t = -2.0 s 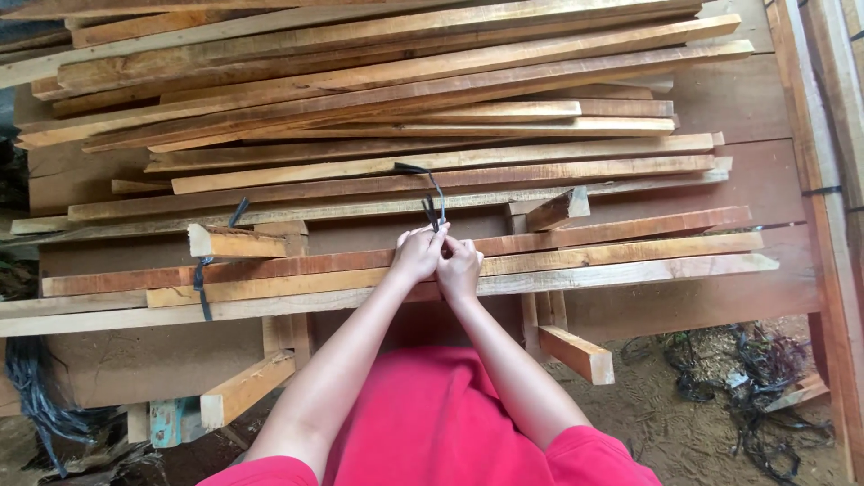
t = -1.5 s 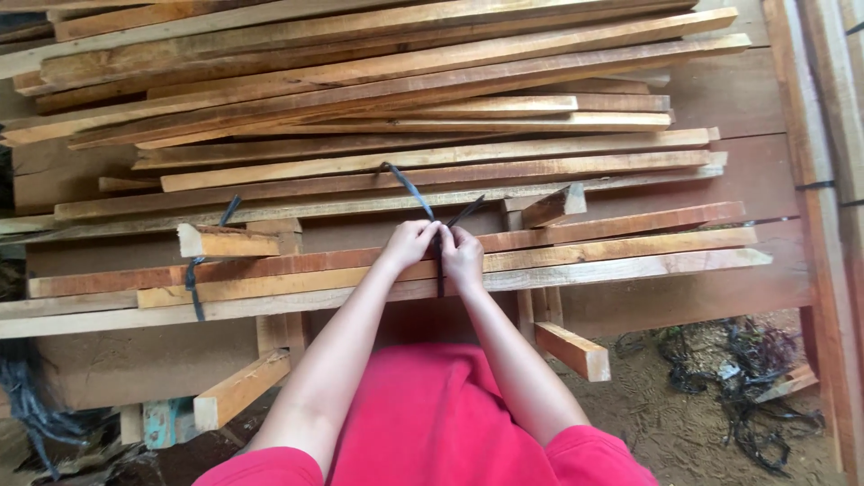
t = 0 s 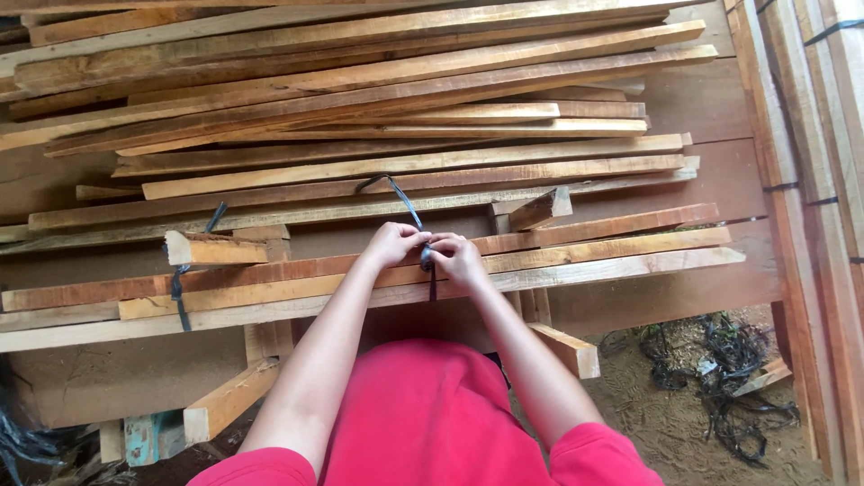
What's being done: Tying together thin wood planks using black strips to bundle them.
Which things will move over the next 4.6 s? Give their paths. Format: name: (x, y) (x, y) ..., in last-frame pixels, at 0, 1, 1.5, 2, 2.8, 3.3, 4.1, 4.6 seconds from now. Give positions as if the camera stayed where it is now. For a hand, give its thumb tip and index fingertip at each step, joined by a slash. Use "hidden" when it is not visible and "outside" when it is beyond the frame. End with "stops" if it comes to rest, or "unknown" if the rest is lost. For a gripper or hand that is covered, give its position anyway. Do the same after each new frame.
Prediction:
black tying strip: (427, 251) (422, 249) (424, 247) (422, 248) (434, 243) (439, 231) (431, 239) (428, 246)
left hand: (428, 237)/(425, 244) (425, 239)/(427, 243) (436, 220)/(437, 235) (431, 220)/(424, 234) (430, 222)/(424, 239) (434, 233)/(434, 237) (437, 220)/(438, 239) (429, 218)/(436, 228)
right hand: (430, 256)/(428, 251) (425, 273)/(428, 274) (426, 265)/(432, 261) (426, 262)/(431, 258) (437, 242)/(432, 251) (432, 206)/(430, 221) (421, 266)/(420, 265) (429, 270)/(425, 264)

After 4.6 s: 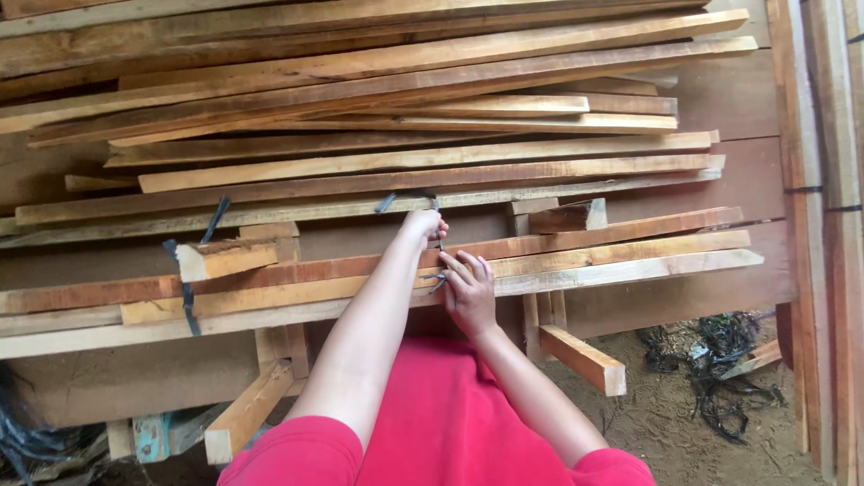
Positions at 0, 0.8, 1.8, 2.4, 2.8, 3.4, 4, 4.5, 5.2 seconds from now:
left hand: (437, 215)/(445, 226) (446, 247)/(440, 244) (442, 251)/(440, 245) (444, 250)/(440, 245) (451, 249)/(443, 244) (450, 252)/(441, 243) (442, 218)/(439, 225) (454, 213)/(440, 228) (443, 238)/(440, 235)
right hand: (444, 280)/(441, 274) (444, 282)/(442, 279) (443, 284)/(442, 280) (450, 287)/(450, 283) (468, 287)/(467, 274) (449, 299)/(452, 305) (442, 233)/(442, 227) (443, 227)/(438, 237) (448, 225)/(454, 225)

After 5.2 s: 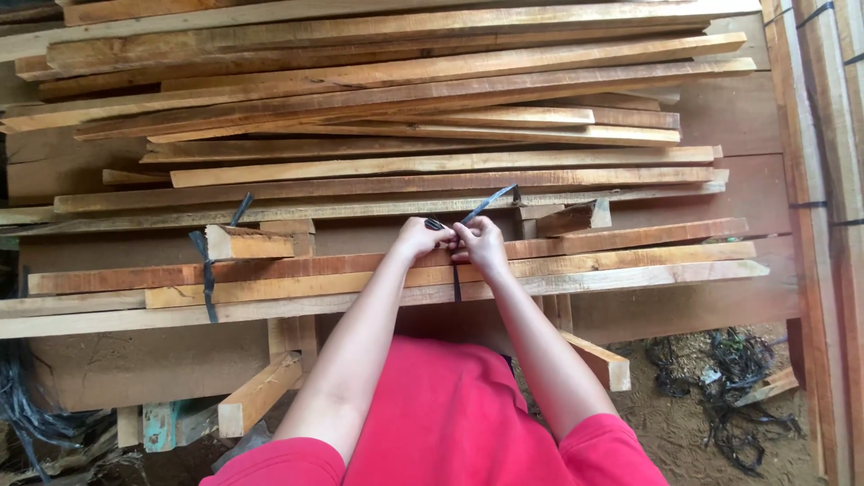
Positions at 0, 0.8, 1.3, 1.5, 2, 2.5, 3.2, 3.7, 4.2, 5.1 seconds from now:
black tying strip: (454, 243) (454, 244) (454, 246) (452, 243) (456, 245) (455, 246) (460, 250) (458, 252) (458, 248) (456, 272)
left hand: (453, 238)/(450, 235) (455, 232)/(447, 233) (458, 231)/(452, 238) (452, 225)/(448, 233) (451, 222)/(442, 219) (449, 210)/(449, 219) (458, 227)/(460, 230) (452, 238)/(458, 241) (456, 225)/(458, 227) (377, 283)/(365, 253)
right hand: (458, 224)/(464, 225) (459, 242)/(457, 247) (460, 243)/(462, 240) (462, 238)/(468, 238) (459, 260)/(466, 264) (457, 262)/(465, 272) (460, 261)/(469, 275) (458, 266)/(467, 280) (457, 255)/(464, 270) (394, 281)/(407, 261)

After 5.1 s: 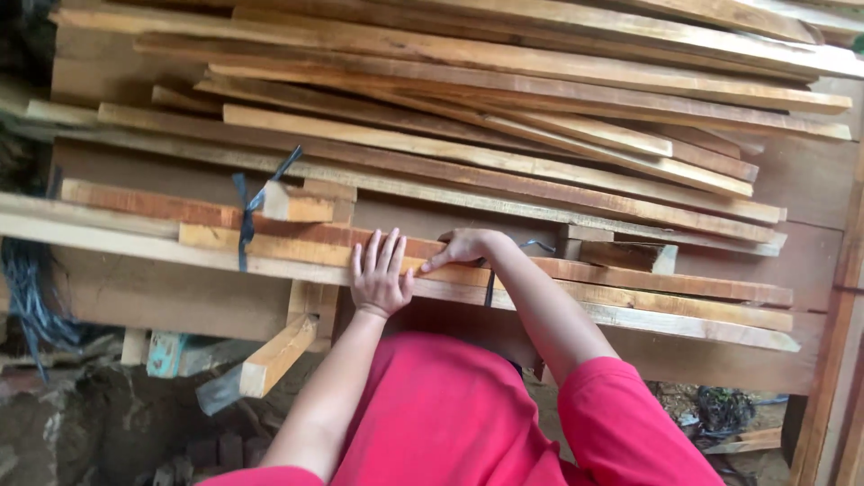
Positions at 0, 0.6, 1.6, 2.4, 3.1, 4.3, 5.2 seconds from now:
bundle of thin wood planks: (425, 269) (426, 267) (432, 282) (420, 282) (428, 275) (426, 286) (416, 284)
black tying strip: (491, 274) (512, 267) (534, 303) (529, 296) (536, 295) (538, 303) (530, 311)
left hand: (411, 270)/(405, 236) (417, 285)/(402, 250) (385, 297)/(393, 253) (386, 302)/(400, 257) (392, 309)/(394, 258) (374, 287)/(376, 285) (358, 288)/(368, 287)
right hand: (426, 270)/(440, 252) (427, 285)/(448, 246) (446, 318)/(463, 271) (447, 315)/(460, 267) (446, 313)/(460, 264) (452, 322)/(464, 276) (432, 329)/(444, 264)

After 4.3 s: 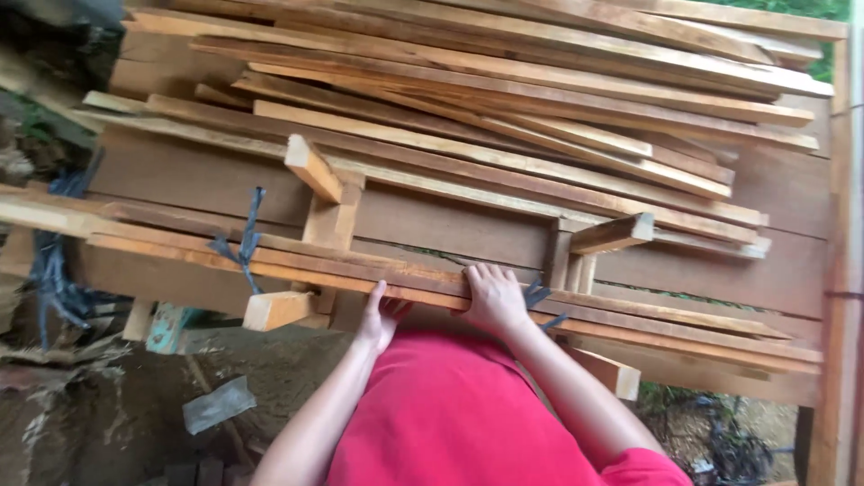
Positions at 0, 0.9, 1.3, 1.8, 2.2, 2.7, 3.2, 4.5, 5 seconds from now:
bundle of thin wood planks: (432, 283) (423, 281) (420, 283) (419, 281) (425, 268) (436, 250) (432, 254) stops
black tying strip: (539, 302) (531, 309) (532, 302) (532, 301) (535, 279) (528, 242) (520, 243) (500, 264) (497, 258)
left hand: (383, 277)/(385, 281) (368, 278)/(377, 284) (368, 270)/(363, 278) (370, 267)/(364, 273) (370, 252)/(363, 273) (360, 232)/(364, 257) (339, 236)/(354, 239) (320, 251)/(334, 255) (322, 244)/(336, 246)
right hand: (455, 316)/(468, 273) (436, 319)/(451, 259) (437, 313)/(451, 268) (434, 311)/(454, 267) (439, 292)/(458, 252) (450, 256)/(467, 229) (454, 291)/(456, 227) (477, 254)/(498, 251) (481, 260)/(492, 251)

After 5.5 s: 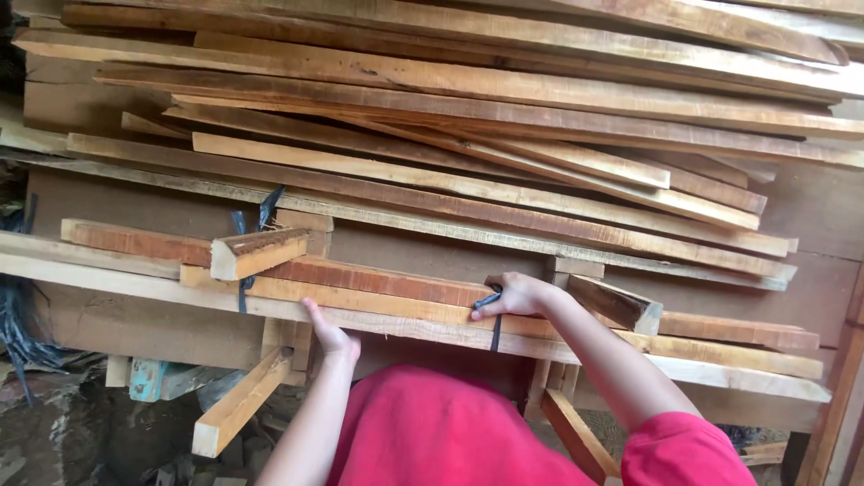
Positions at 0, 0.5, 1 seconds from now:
bundle of thin wood planks: (425, 311) (433, 306) (538, 435)
black tying strip: (494, 305) (508, 304) outside
left hand: (301, 304)/(317, 296) (307, 294)/(327, 280) (367, 450)/(371, 349)
right hand: (472, 321)/(487, 298) (486, 307)/(494, 295) outside/(700, 413)

